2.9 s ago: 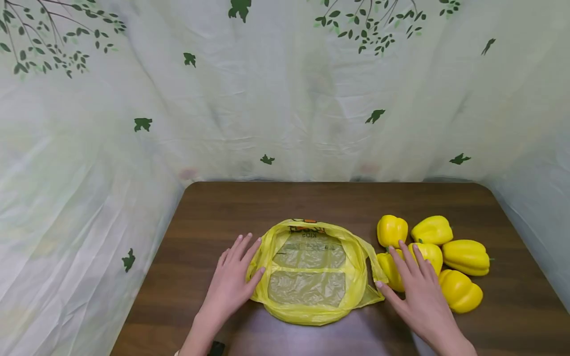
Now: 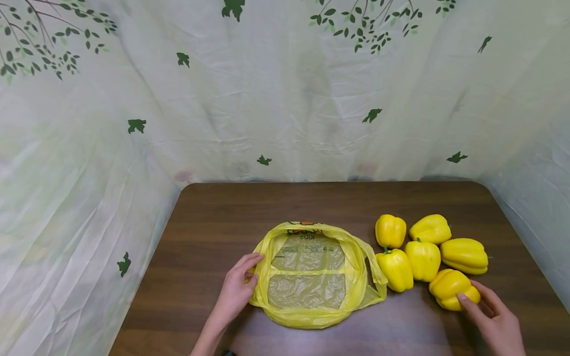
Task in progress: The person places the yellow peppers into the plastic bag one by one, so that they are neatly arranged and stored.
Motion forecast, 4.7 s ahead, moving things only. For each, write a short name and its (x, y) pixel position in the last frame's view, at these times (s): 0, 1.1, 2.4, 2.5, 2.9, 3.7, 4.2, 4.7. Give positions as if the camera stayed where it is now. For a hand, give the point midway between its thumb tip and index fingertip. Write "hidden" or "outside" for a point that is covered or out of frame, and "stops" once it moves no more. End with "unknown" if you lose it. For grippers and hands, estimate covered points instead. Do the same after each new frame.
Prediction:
yellow bell pepper: (454, 290) (438, 274) (385, 267) (380, 267) (366, 263) (343, 260) (331, 261) (320, 259)
right hand: (456, 283) (440, 272) (383, 260) (378, 261) (362, 258) (336, 254) (324, 255) (311, 255)

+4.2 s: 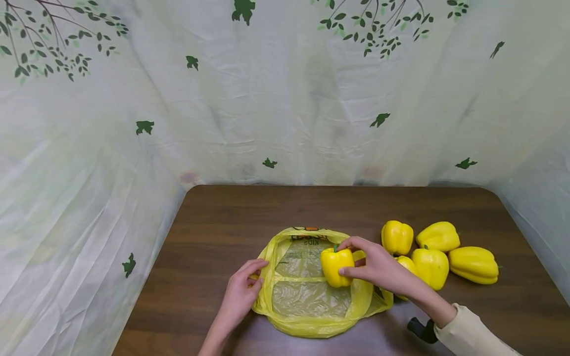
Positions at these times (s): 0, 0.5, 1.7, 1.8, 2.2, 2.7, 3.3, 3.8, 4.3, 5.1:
yellow bell pepper: (338, 267) (326, 265) (303, 260) (300, 261) (295, 257) (291, 252) stops
right hand: (330, 260) (317, 261) (293, 257) (291, 257) (286, 253) (283, 245) (284, 242) (291, 241) (299, 242) (332, 252)

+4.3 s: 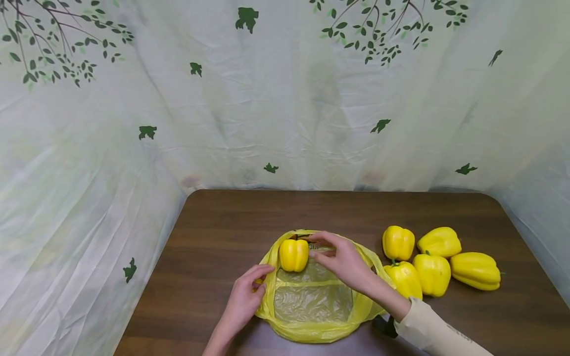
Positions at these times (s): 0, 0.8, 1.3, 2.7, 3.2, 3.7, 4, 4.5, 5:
right hand: (301, 247) (334, 257) (358, 263) (395, 274) stops

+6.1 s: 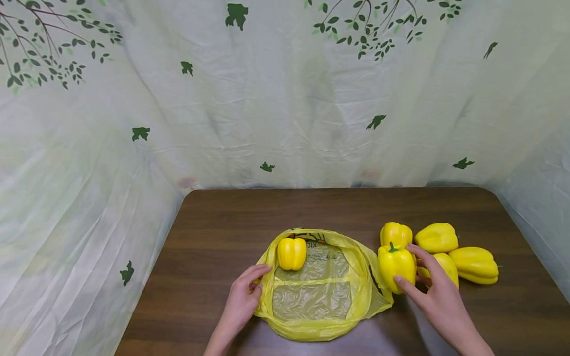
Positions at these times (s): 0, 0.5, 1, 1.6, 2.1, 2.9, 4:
yellow bell pepper: (396, 268) (383, 267) (373, 265) (365, 262) (351, 264) (337, 262) (322, 252)
right hand: (391, 260) (377, 260) (365, 258) (355, 255) (341, 263) (327, 257) (317, 245)

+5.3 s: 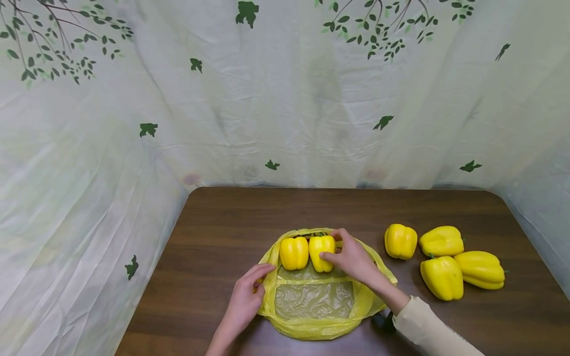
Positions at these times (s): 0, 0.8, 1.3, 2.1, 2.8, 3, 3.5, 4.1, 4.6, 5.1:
right hand: (317, 245) (322, 246) (337, 255) (363, 269) (386, 272) (390, 270) (397, 256) (397, 243) (397, 236) (400, 232)

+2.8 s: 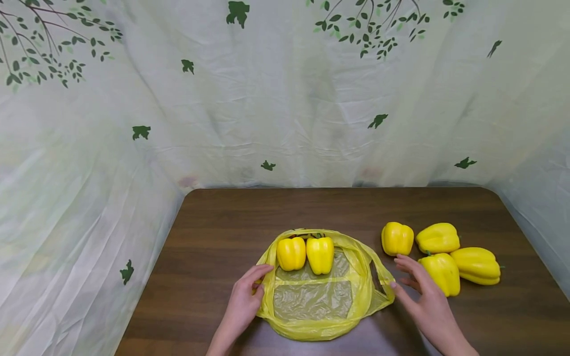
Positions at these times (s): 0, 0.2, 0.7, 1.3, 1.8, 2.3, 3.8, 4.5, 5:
yellow bell pepper: (397, 239) (397, 239) (397, 239) (397, 239) (398, 239) (397, 239) (385, 238) (376, 241) (368, 246)
right hand: (383, 271) (387, 269) (393, 254) (394, 241) (394, 235) (396, 230) (382, 233) (373, 236) (365, 241)

